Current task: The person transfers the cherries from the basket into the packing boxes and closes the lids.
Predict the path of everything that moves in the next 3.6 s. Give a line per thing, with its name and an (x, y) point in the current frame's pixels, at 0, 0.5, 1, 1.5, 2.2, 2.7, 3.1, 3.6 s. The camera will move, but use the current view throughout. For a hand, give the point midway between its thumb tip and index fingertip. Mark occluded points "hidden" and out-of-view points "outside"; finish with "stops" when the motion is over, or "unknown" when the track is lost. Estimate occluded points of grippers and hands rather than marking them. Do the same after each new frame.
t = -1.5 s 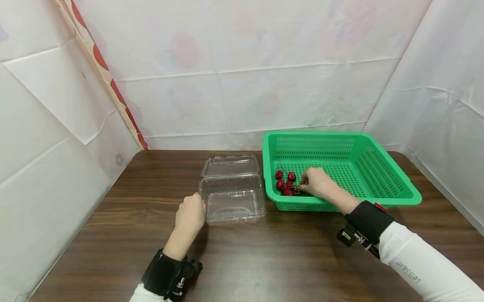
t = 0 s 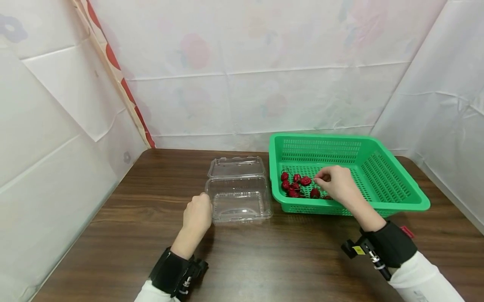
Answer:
pair of red cherries: (310, 186) (299, 179) (277, 178) (251, 191) (247, 205) (249, 210) stops
right hand: (310, 181) (301, 179) (278, 185) (250, 202) (243, 212) (245, 210) stops

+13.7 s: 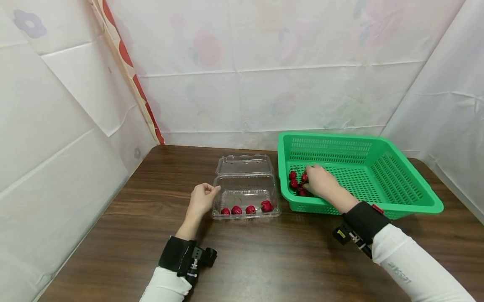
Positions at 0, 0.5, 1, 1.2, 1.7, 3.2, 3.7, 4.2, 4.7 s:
pair of red cherries: (298, 185) (298, 185) (298, 185) (297, 185) (297, 182) (291, 170) (270, 176) (256, 183) (249, 188)
right hand: (299, 182) (299, 184) (299, 184) (298, 183) (299, 178) (296, 170) (274, 179) (258, 186) (250, 191)

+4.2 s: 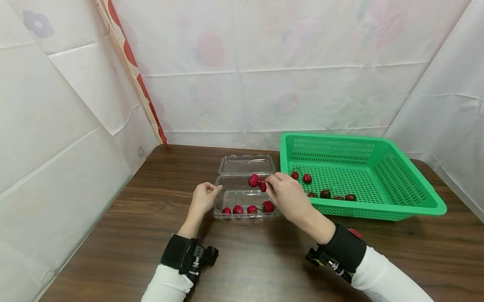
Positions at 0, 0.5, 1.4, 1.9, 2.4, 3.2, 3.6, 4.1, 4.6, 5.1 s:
pair of red cherries: (258, 183) (251, 187) (248, 196) stops
right hand: (260, 186) (252, 190) (249, 199) (250, 202) (251, 202) (278, 186) (289, 184) (299, 189) (304, 193) (303, 196)

